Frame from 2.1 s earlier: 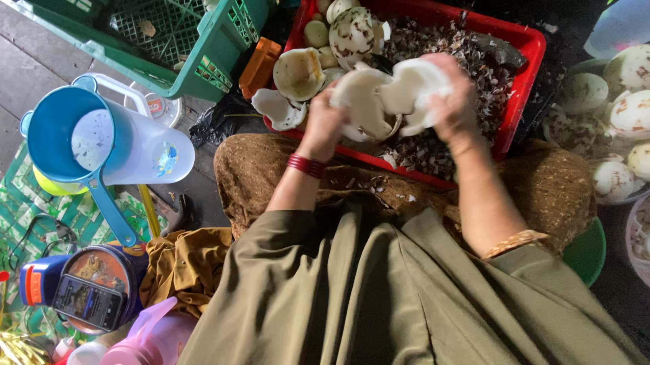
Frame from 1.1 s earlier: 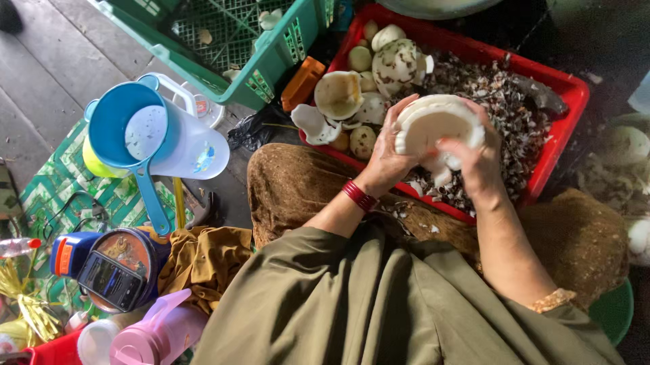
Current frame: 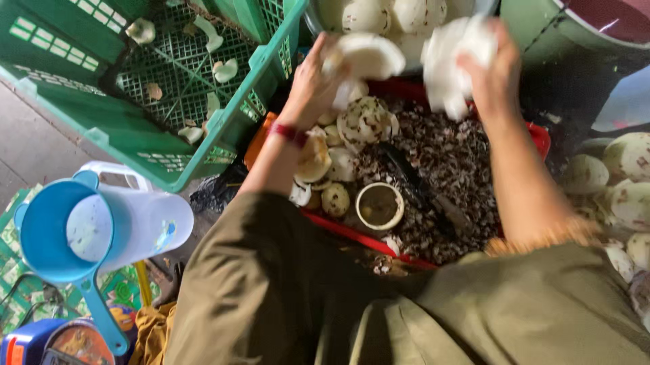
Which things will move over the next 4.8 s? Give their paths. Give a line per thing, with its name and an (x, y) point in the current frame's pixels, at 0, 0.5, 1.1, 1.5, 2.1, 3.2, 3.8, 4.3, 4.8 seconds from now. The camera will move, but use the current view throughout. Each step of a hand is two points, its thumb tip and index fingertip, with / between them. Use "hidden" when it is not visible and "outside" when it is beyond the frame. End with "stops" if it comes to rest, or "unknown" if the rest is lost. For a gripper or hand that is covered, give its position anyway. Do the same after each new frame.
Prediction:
white coconut flesh pieces: (455, 61) (412, 34) (418, 15) (468, 42) (535, 170) hidden hidden hidden hidden
curved white coconut flesh piece: (366, 57) (381, 51) (365, 33) (401, 33) hidden hidden hidden hidden hidden
brown unpeeled coconut: hidden hidden hidden hidden hidden hidden hidden (444, 17) (373, 153)
large black-bladed knife: (421, 189) (421, 189) (421, 189) (421, 189) (421, 189) (421, 189) (421, 189) (421, 189) (419, 175)
left hand: (351, 65)/(331, 31) (371, 12)/(363, 11) (363, 37)/(361, 2) (386, 49)/(376, 25) (483, 178)/(488, 142) (350, 126)/(343, 102) (347, 134)/(337, 111) (354, 129)/(348, 103) (378, 176)/(355, 123)
right hand: (457, 56)/(474, 27) (413, 39)/(434, 12) (422, 20)/outside (469, 28)/(476, 20) (557, 160)/(544, 151) (544, 139)/(534, 126) unknown

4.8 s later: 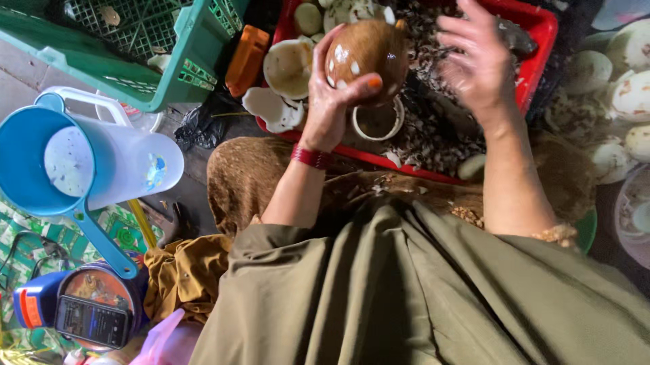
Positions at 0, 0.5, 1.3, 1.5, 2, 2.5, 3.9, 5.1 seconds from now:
brown unpeeled coconut: (367, 61) (374, 95) (373, 94) (374, 93) (374, 97) (382, 100) (373, 100) (382, 107)
small peeling knife: hidden hidden (407, 91) (411, 89) (380, 49) (387, 50) (386, 53) (392, 55)
large black-bladed knife: (411, 76) (414, 75) (475, 53) stops
left hand: (374, 84)/(344, 29) (388, 134)/(344, 59) (383, 129)/(348, 64) (389, 127)/(350, 61) (398, 126)/(359, 69) (398, 128)/(367, 70) (393, 133)/(359, 62) (395, 141)/(372, 81)
right hand: (437, 69)/(456, 15) (445, 105)/(438, 73) (413, 104)/(415, 76) (427, 95)/(414, 70) (398, 64)/(378, 65) (393, 72)/(382, 68) (394, 77)/(382, 73) (395, 81)/(380, 79)

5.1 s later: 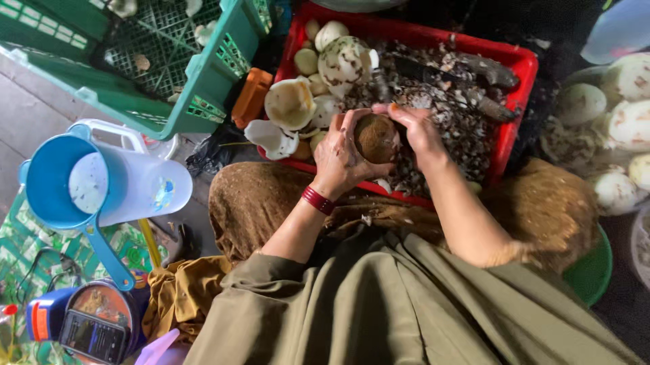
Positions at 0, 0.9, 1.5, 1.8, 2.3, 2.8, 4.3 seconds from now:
small peeling knife: (384, 91) (381, 94) (372, 85) (383, 90) hidden hidden hidden
left hand: (390, 169)/(365, 114) (384, 172)/(373, 115) (386, 153)/(364, 100) (384, 166)/(369, 109) (389, 174)/(376, 111) (390, 167)/(382, 105) (388, 161)/(369, 107)
right hand: (387, 114)/(375, 112) (389, 106)/(380, 106) (389, 130)/(385, 121) (387, 97)/(373, 98) (391, 105)/(384, 105) (401, 100)/(388, 101) (383, 100)/(372, 101)

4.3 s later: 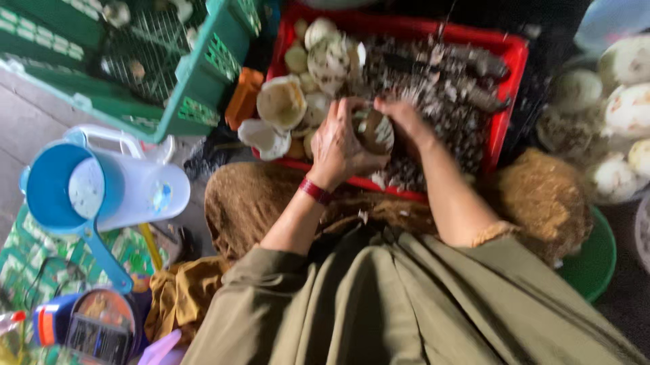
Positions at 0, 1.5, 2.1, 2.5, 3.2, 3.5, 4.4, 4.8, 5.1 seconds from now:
small peeling knife: hidden (372, 91) (371, 91) (372, 90) (372, 89) (397, 73) (377, 86) stops
left hand: (383, 155)/(361, 102) (386, 153)/(362, 98) (388, 151)/(363, 97) (390, 149)/(364, 96) (391, 148)/(366, 95) (393, 156)/(356, 97) (363, 333)/(378, 318) (326, 351)/(360, 353) outside
right hand: (375, 96)/(365, 97) (384, 107)/(380, 103) (383, 106)/(382, 104) (385, 105)/(383, 99) (386, 105)/(383, 101) (401, 97)/(389, 96) (389, 110)/(380, 105) (389, 108)/(381, 115) (385, 108)/(379, 115)

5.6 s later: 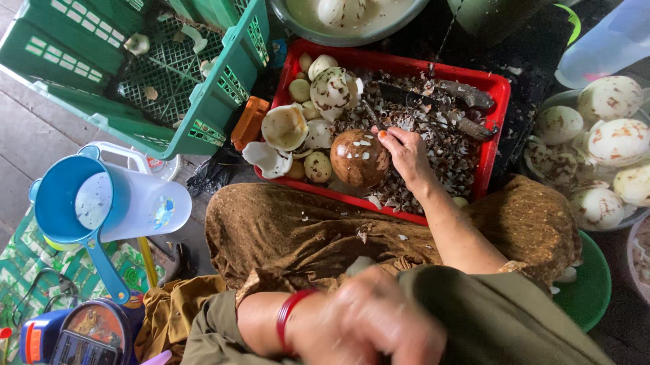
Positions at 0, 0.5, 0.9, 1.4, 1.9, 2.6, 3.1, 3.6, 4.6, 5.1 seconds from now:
brown unpeeled coconut: (360, 158) (367, 152) (360, 155) (370, 158) (371, 154) (371, 152) (371, 152) (367, 151) (364, 153) (375, 155)
left hand: outside/(417, 361) (382, 175)/(349, 116) (380, 176)/(357, 128) (382, 183)/(361, 129) (386, 181)/(361, 127) (387, 180)/(361, 127) (386, 179)/(361, 126) (388, 182)/(351, 124) (382, 179)/(362, 127) (381, 182)/(368, 125)
right hand: (383, 134)/(375, 139) (389, 126)/(376, 122) (370, 132)/(366, 127) (373, 132)/(361, 132) (384, 127)/(377, 123) (383, 132)/(376, 129) (383, 132)/(376, 132) (381, 135)/(374, 138) (372, 140)/(367, 134) (376, 134)/(370, 133)

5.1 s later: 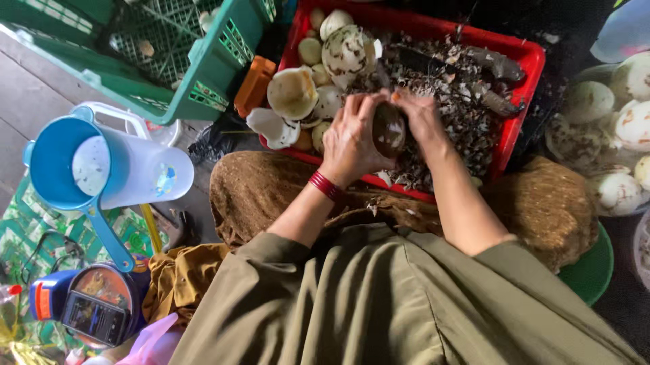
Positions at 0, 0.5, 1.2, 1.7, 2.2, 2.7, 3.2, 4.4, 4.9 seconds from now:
brown unpeeled coconut: (387, 128) (372, 119) (392, 124) (389, 123) (389, 115) (390, 116) (390, 121) (395, 129) (387, 120)
small peeling knife: (385, 78) (390, 74) (397, 68) (403, 68) (408, 67) (404, 68) (399, 72) (396, 79) (405, 78)
left hand: (392, 159)/(383, 96) (398, 143)/(374, 89) (400, 153)/(381, 94) (399, 139)/(386, 86) (404, 150)/(377, 82) (406, 146)/(377, 86) (402, 149)/(379, 90) (394, 163)/(387, 93) (400, 146)/(381, 89)
right hand: (389, 105)/(383, 104) (387, 111)/(389, 93) (400, 97)/(394, 97) (400, 109)/(396, 104) (410, 97)/(405, 92) (404, 96)/(397, 91) (399, 103)/(401, 92) (408, 95)/(396, 100) (403, 97)/(395, 87)

